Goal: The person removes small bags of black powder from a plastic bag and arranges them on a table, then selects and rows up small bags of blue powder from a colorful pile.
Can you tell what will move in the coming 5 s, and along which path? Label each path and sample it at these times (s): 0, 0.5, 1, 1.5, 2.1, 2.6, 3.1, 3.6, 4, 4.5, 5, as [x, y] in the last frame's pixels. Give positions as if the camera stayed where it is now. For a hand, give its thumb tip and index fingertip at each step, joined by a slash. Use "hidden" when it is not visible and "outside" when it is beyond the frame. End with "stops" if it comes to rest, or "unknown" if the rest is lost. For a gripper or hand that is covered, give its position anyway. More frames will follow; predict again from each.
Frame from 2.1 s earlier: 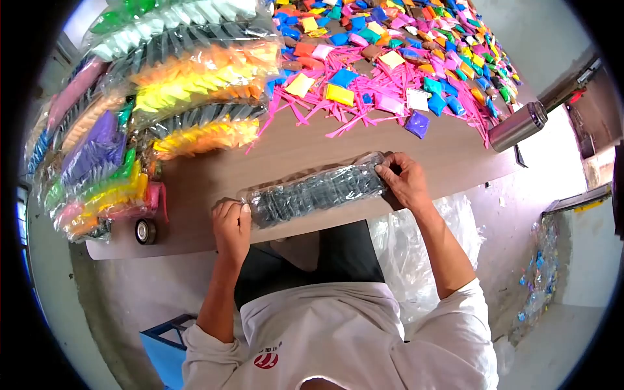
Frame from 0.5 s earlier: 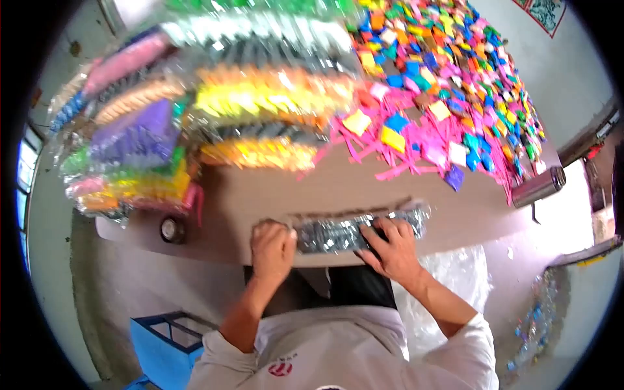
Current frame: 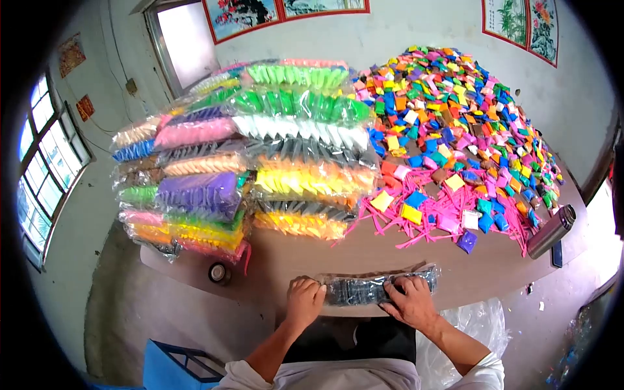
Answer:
clear bag of black packets: [375, 289] [378, 288] [375, 283] [368, 278] [394, 110] [302, 62] [297, 76] stops
left hand: [324, 289]/[320, 290] [321, 286]/[317, 291] [311, 282]/[311, 291] [321, 289]/[315, 294] [321, 272]/[314, 279] [324, 273]/[316, 281] [325, 273]/[318, 279] [325, 273]/[318, 280] [325, 275]/[319, 278] [418, 277]/[409, 279] [420, 279]/[413, 278]
right hand: [385, 306]/[388, 285] [381, 304]/[382, 284] [380, 294]/[379, 278] [383, 276]/[388, 274] [405, 101]/[415, 114] [290, 45]/[294, 52] [290, 50]/[296, 46] [304, 48]/[312, 56] [438, 196]/[438, 210] [433, 253]/[433, 262] [429, 251]/[430, 258]

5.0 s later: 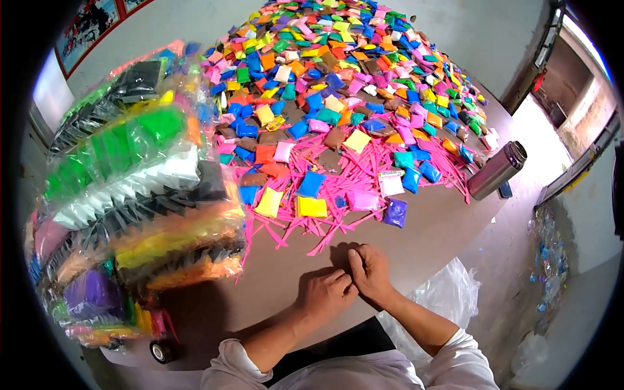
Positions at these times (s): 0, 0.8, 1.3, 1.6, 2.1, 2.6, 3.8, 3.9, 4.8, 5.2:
small blue packet: [311, 184] [311, 184] [311, 182] [325, 176] [334, 170] [344, 169] [329, 187] [329, 190] [346, 249] [349, 265]
right hand: [351, 253]/[356, 259] [323, 185]/[329, 175] [314, 186]/[324, 167] [325, 184]/[332, 163] [336, 168]/[345, 161] [349, 168]/[349, 159] [327, 186]/[323, 179] [326, 191]/[322, 181] [342, 249]/[338, 240] [350, 268]/[343, 265]

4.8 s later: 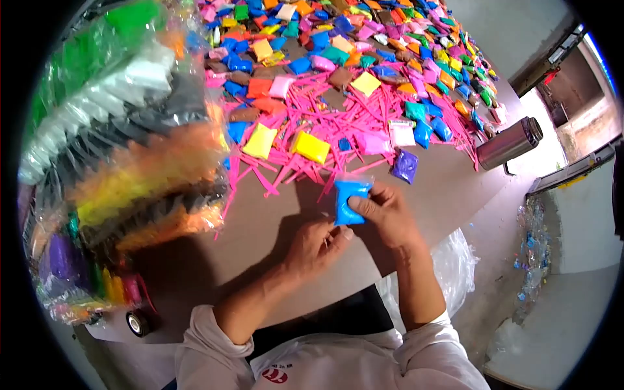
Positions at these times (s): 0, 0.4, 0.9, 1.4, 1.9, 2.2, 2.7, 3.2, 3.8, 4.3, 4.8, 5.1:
small blue packet: [351, 201] [353, 222] [359, 228] [360, 223] [270, 233] stops
small blue packet: hidden hidden hidden hidden hidden hidden hidden [254, 109] [251, 115] [320, 142] [360, 225] [364, 231]
bright yellow packet: [311, 147] [311, 147] [311, 147] [311, 147] [311, 147] [311, 147] [317, 144] [328, 146] stops
small brown packet: [244, 115] [244, 115] [244, 115] [244, 115] [244, 115] [244, 115] [286, 106] [328, 100] stops
left hand: [350, 234]/[344, 234] [356, 239]/[348, 239] [358, 248]/[348, 242] [359, 254]/[348, 249] [350, 256]/[347, 243] [360, 253]/[355, 250] [353, 254]/[347, 253] [357, 251]/[345, 254] [356, 254]/[344, 257] [355, 245]/[342, 249] [358, 247]/[347, 243] [359, 255]/[348, 249]
right hand: [349, 200]/[343, 189] [356, 225]/[346, 220] [354, 229]/[347, 221] [360, 227]/[351, 218] [276, 231]/[273, 214] [259, 154]/[263, 135] [244, 147]/[240, 127] [332, 89]/[327, 82] [256, 109]/[258, 105] [322, 144]/[325, 143] [359, 237]/[354, 228] [365, 239]/[358, 233]

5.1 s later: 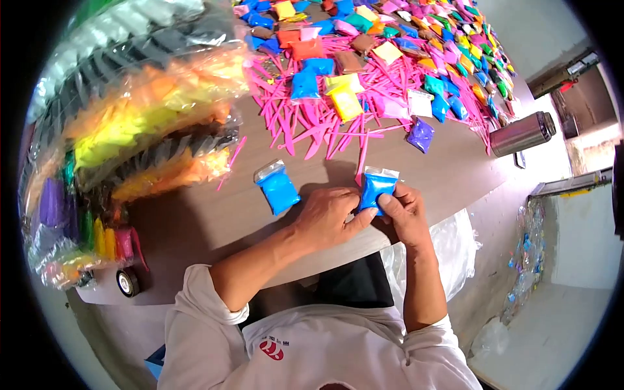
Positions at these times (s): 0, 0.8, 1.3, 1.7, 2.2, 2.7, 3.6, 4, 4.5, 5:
small blue packet: [279, 190] [279, 190] [269, 188] [259, 208] [250, 214] [235, 225] stops
small blue packet: [377, 191] [304, 180] [291, 185] [279, 204] [273, 210] [262, 216] stops
small blue packet: [304, 86] [304, 86] [304, 86] [304, 86] [304, 86] [303, 84] [386, 203] [384, 210] [385, 209] [384, 203]
left hand: [370, 215]/[359, 209] [375, 245]/[368, 241] [374, 243]/[378, 227] [373, 243]/[376, 235] [373, 248]/[377, 235] [375, 242]/[369, 238] [375, 212]/[362, 216] [375, 219]/[357, 221] [378, 218]/[363, 221] [381, 226]/[361, 222]
right hand: [379, 198]/[371, 193] [310, 183]/[314, 173] [290, 196]/[270, 165] [282, 220]/[258, 188] [278, 224]/[250, 199] [295, 105]/[298, 87] [402, 195]/[393, 186] [381, 214]/[378, 202] [390, 212]/[386, 200] [391, 211]/[385, 208]

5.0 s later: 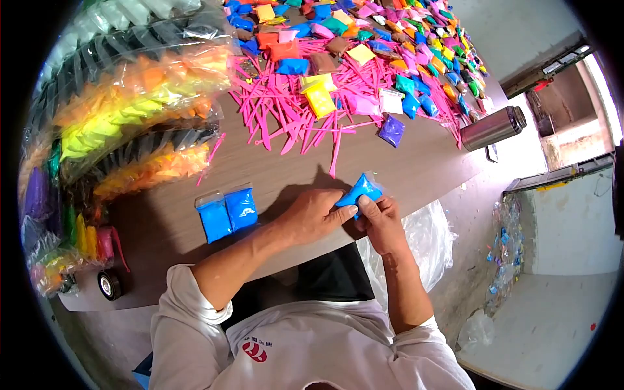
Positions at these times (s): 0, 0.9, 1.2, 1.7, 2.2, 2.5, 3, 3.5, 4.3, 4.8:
small blue packet: [359, 194] [346, 176] [289, 185] [346, 191] [348, 191] [351, 192] [287, 193] [271, 200] [252, 206] [252, 206]
small blue packet: [293, 66] [293, 66] [293, 66] [293, 66] [293, 66] [293, 66] [293, 66] [293, 66] [290, 67] [303, 55]
left hand: [357, 213]/[337, 212] [355, 230]/[346, 225] [357, 228]/[351, 220] [356, 214]/[345, 214] [357, 213]/[344, 218] [359, 221]/[344, 225] [359, 246]/[352, 239] [356, 240]/[361, 227] [362, 241]/[351, 239] [360, 237]/[345, 237]
right hand: [366, 199]/[359, 197] [347, 174]/[343, 178] [290, 187]/[292, 183] [352, 192]/[344, 180] [348, 190]/[342, 183] [356, 188]/[348, 178] [286, 191]/[292, 189] [274, 200]/[285, 177] [299, 76]/[296, 63] [304, 55]/[302, 52]

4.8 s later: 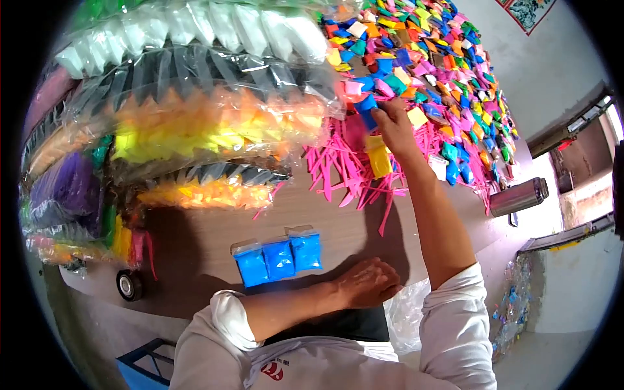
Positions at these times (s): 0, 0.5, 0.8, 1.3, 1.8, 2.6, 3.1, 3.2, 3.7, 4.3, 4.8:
small blue packet: [369, 112] [412, 207] [411, 250] [341, 251] [332, 247] stops
small blue packet: hidden hidden hidden hidden hidden [323, 81] [306, 79] [303, 77] [332, 65] [433, 203] [415, 271]
left hand: [397, 290]/[384, 288] [401, 280]/[388, 280] [399, 289]/[389, 283] [395, 293]/[391, 285] [392, 292]/[399, 278] [393, 290]/[389, 284] [405, 289]/[403, 282] [406, 290]/[405, 282] [401, 289]/[402, 279] [404, 280]/[391, 278] [408, 285]/[398, 283]
right hand: [374, 115]/[371, 112] [410, 211]/[408, 205] [411, 254]/[414, 246] [341, 254]/[330, 232] [338, 252]/[336, 233] [340, 149]/[335, 144] [305, 89]/[302, 76] [301, 87]/[305, 74] [334, 69]/[330, 70] [416, 208]/[411, 201] [416, 282]/[408, 263]

